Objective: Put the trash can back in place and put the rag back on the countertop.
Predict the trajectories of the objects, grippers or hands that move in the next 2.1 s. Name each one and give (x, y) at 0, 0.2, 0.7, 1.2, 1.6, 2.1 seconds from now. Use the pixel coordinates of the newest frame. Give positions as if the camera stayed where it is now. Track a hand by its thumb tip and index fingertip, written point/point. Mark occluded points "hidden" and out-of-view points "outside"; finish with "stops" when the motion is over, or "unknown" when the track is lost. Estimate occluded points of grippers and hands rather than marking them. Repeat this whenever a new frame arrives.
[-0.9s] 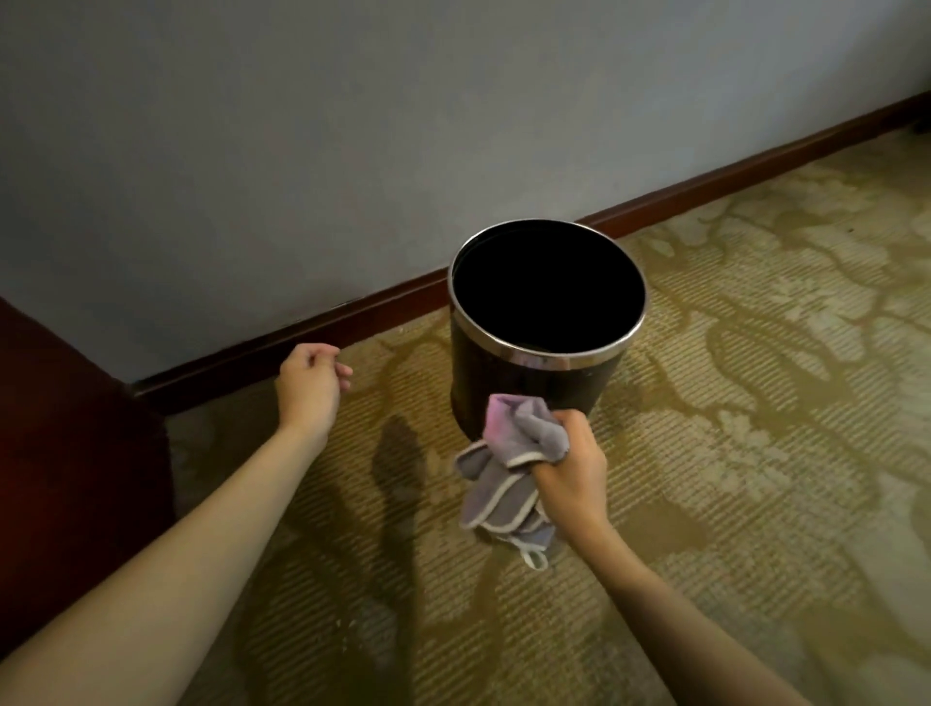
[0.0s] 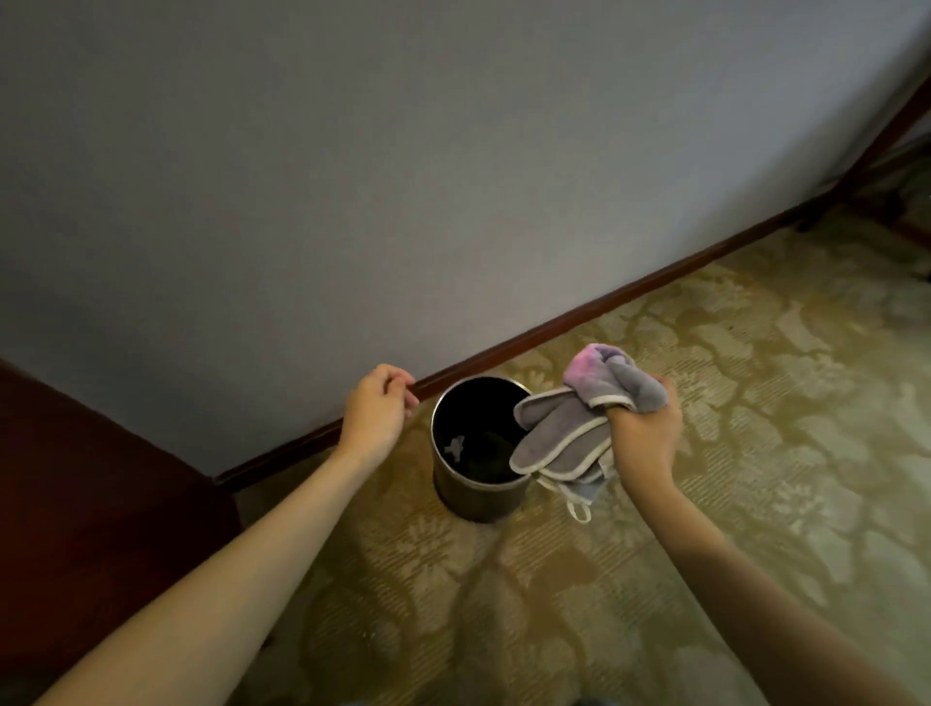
gray and pink rag: (582, 418) (649, 233) hidden hidden hidden hidden
left hand: (395, 377)/(414, 383) (371, 197)/(402, 197) unknown
right hand: (606, 381)/(628, 383) (688, 163)/(720, 153) unknown

